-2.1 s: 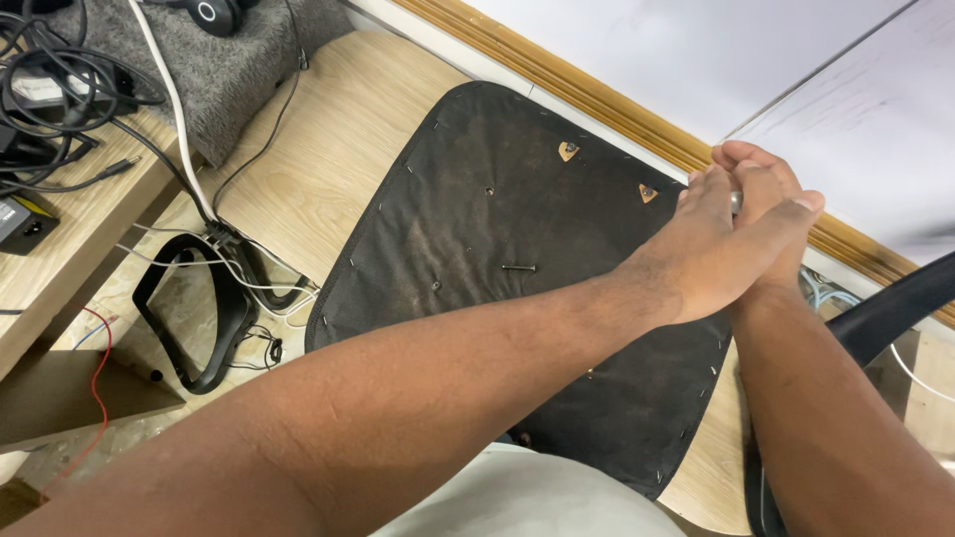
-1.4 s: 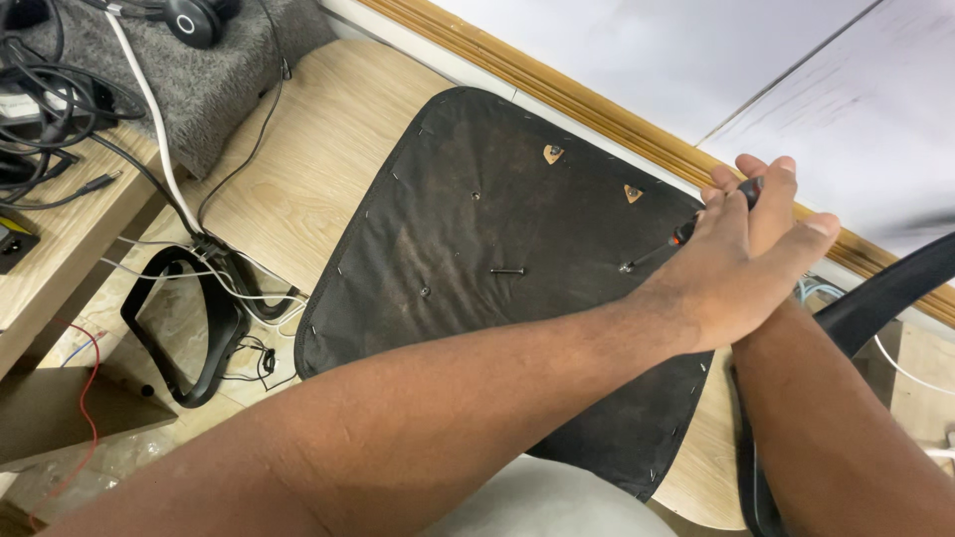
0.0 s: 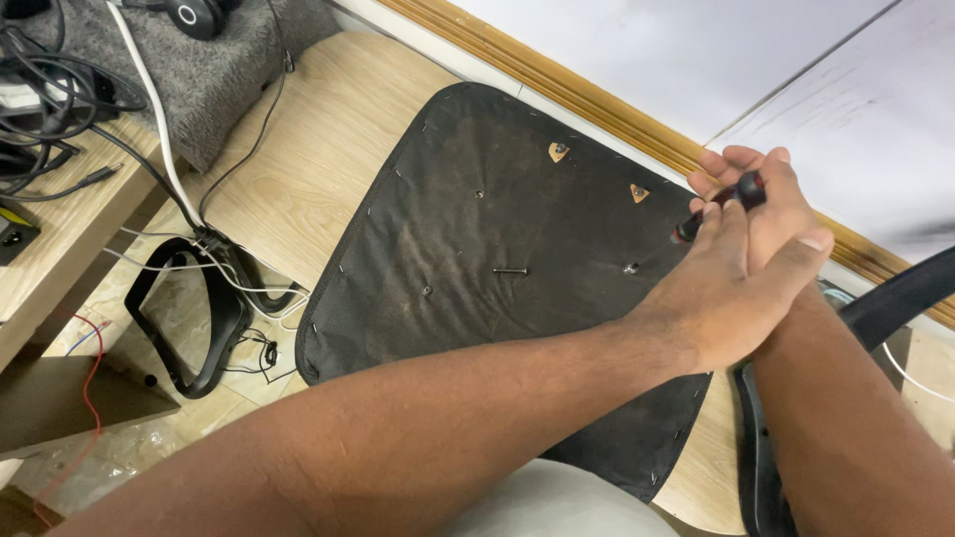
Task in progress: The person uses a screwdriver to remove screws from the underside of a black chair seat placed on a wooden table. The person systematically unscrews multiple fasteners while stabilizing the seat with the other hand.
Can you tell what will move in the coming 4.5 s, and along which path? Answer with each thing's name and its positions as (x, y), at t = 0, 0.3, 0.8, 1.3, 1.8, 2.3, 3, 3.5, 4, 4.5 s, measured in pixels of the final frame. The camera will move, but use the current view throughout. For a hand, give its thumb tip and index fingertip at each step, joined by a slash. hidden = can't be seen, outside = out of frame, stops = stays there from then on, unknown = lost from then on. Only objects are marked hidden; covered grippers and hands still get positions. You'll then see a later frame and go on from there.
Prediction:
red and black screwdriver: (701, 219) (712, 194) (702, 232) (697, 222) (713, 189) (688, 217) (712, 210) (697, 218) (686, 221) (680, 216)
left hand: (815, 238)/(723, 209) (795, 192)/(694, 180) (829, 237)/(734, 225) (809, 219)/(714, 201) (768, 167)/(688, 172) (800, 222)/(721, 209) (783, 205)/(731, 199) (794, 230)/(703, 192) (638, 235)/(589, 195) (513, 294)/(528, 231)
right hand: (787, 150)/(737, 155) (752, 169)/(709, 181) (796, 153)/(747, 154) (756, 152)/(719, 157) (762, 177)/(718, 177) (754, 165)/(705, 189) (739, 167)/(696, 185) (770, 164)/(718, 174) (705, 199)/(714, 177) (692, 217)/(707, 197)

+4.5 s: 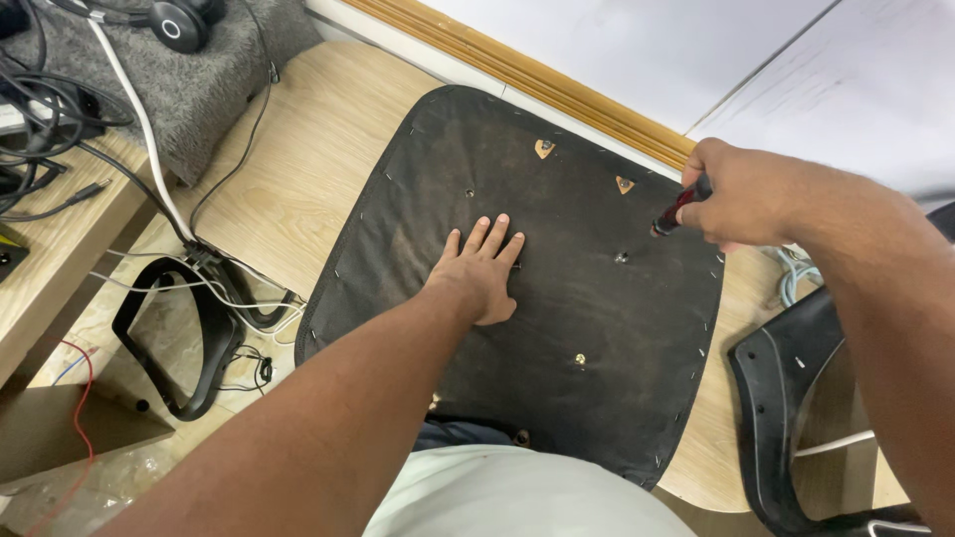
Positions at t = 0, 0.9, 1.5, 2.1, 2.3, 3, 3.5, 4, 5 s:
red and black screwdriver: (671, 216) (682, 223) (678, 236) (686, 207) (720, 198) (723, 204) (690, 222) (728, 204) (725, 188)
left hand: (507, 298)/(519, 234) (506, 301)/(516, 241) (507, 302)/(520, 240) (678, 236)/(675, 183) (768, 213)/(724, 174) (798, 211)/(725, 187) (809, 212)/(725, 182) (789, 195)/(707, 180) (791, 166)/(717, 167)
right hand: (684, 216)/(697, 197) (712, 181)/(735, 176) (644, 210)/(662, 229) (710, 162)/(720, 161) (739, 159)/(725, 166) (766, 168)/(734, 152) (764, 164)/(723, 186) (773, 153)/(717, 170) (752, 171)/(700, 179)

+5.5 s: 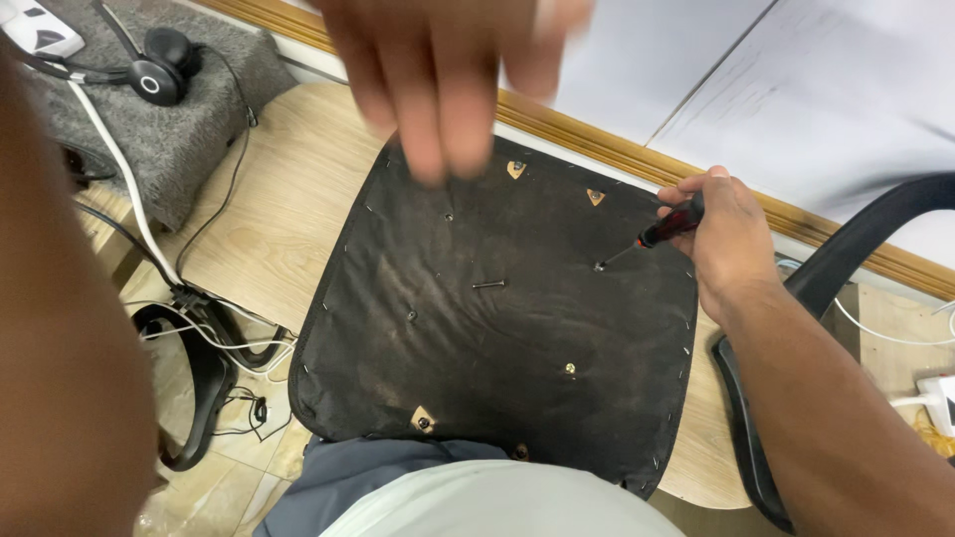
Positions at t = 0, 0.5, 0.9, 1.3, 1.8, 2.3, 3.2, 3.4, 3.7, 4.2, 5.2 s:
red and black screwdriver: (661, 230) (664, 231) (663, 231) (661, 232) (660, 235) (663, 232) (634, 227) (637, 232) (635, 239) (646, 222) (645, 237)
left hand: (484, 184)/(484, 184) (480, 38)/(503, 76) (467, 52)/(485, 93) (449, 19)/(470, 59) (477, 40)/(502, 84) (538, 225)/(535, 222) (500, 337)/(518, 260) stops
right hand: (721, 173)/(681, 190) (710, 175)/(674, 195) (706, 174)/(671, 194) (702, 175)/(665, 195) (701, 179)/(668, 196) (695, 176)/(680, 188) (657, 236)/(634, 219) (649, 214)/(667, 219) (640, 226)/(663, 228) (671, 210)/(651, 195) (667, 223)/(679, 228)

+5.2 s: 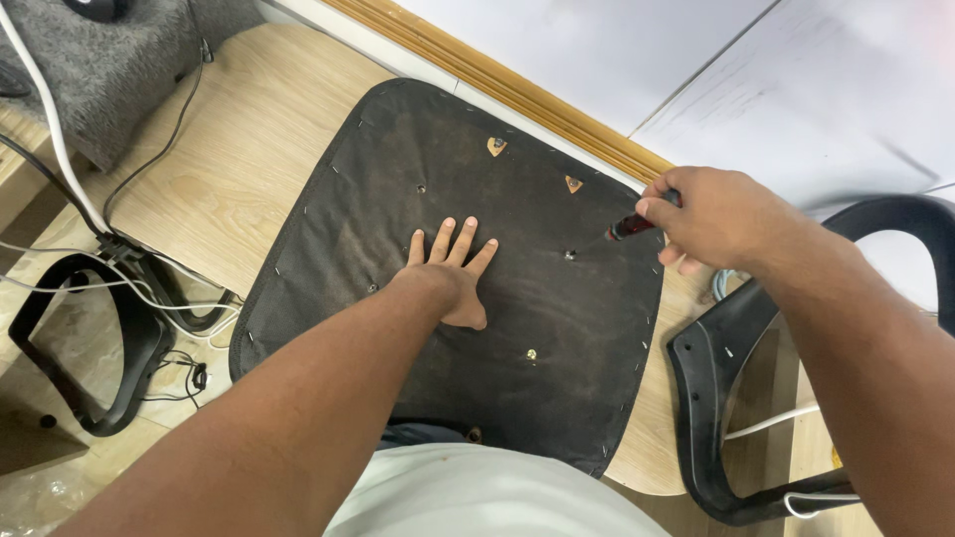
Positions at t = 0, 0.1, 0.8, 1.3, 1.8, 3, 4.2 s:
red and black screwdriver: (628, 225) (628, 230) (622, 213) (612, 208) (629, 215) (631, 221) (618, 241)
left hand: (473, 318)/(492, 241) (473, 319)/(493, 242) (465, 311)/(492, 239) (469, 288)/(491, 242) (464, 262)/(475, 254) (465, 263)/(466, 256) (473, 277)/(474, 259)
right hand: (653, 214)/(661, 218) (650, 203)/(663, 215) (640, 181)/(672, 186) (622, 187)/(663, 153) (639, 189)/(680, 187) (639, 190)/(663, 186) (633, 223)/(653, 223)

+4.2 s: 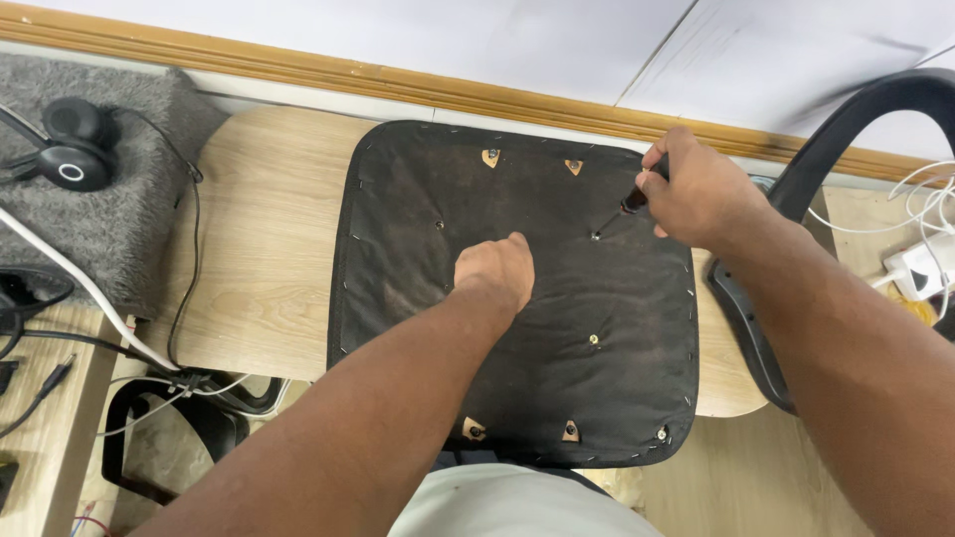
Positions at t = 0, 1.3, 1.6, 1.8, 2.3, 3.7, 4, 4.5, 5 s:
left hand: (509, 278)/(503, 262) (495, 259)/(491, 245) (499, 266)/(492, 252) (500, 265)/(494, 253) (499, 264)/(496, 255) (500, 263)/(497, 255) (502, 264)/(499, 253) stops
right hand: (644, 179)/(660, 174) (651, 144)/(684, 161) (651, 173)/(676, 154) (636, 158)/(680, 178) (643, 153)/(670, 145) (630, 181)/(622, 162) (612, 167)/(642, 184) (628, 162)/(650, 158) (633, 162)/(651, 135)

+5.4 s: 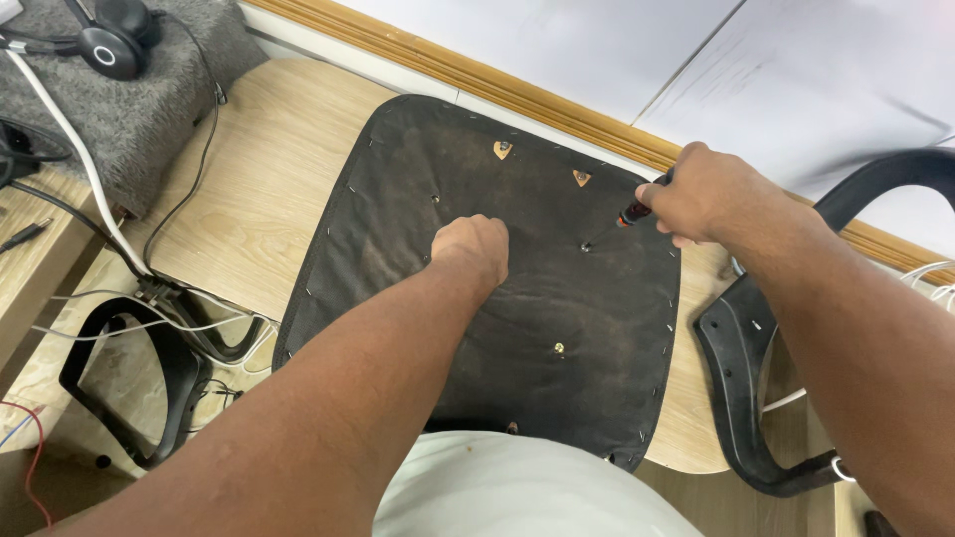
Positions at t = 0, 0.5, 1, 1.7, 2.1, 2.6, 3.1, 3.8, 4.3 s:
red and black screwdriver: (634, 212) (630, 212) (637, 212) (629, 234) (630, 218) (622, 219) (629, 218) stops
left hand: (488, 255)/(486, 245) (488, 259)/(484, 248) (489, 258)/(484, 249) (486, 260)/(484, 251) (488, 258)/(486, 247) (489, 262)/(486, 252) (538, 267)/(549, 255) (557, 279)/(547, 252) (516, 258)/(510, 234)
right hand: (642, 195)/(679, 213) (652, 198)/(649, 175) (667, 210)/(649, 195) (638, 251)/(630, 223) (638, 200)/(651, 181) (626, 194)/(651, 195) (639, 207)/(658, 194) (642, 212)/(666, 196) (644, 206)/(666, 197)

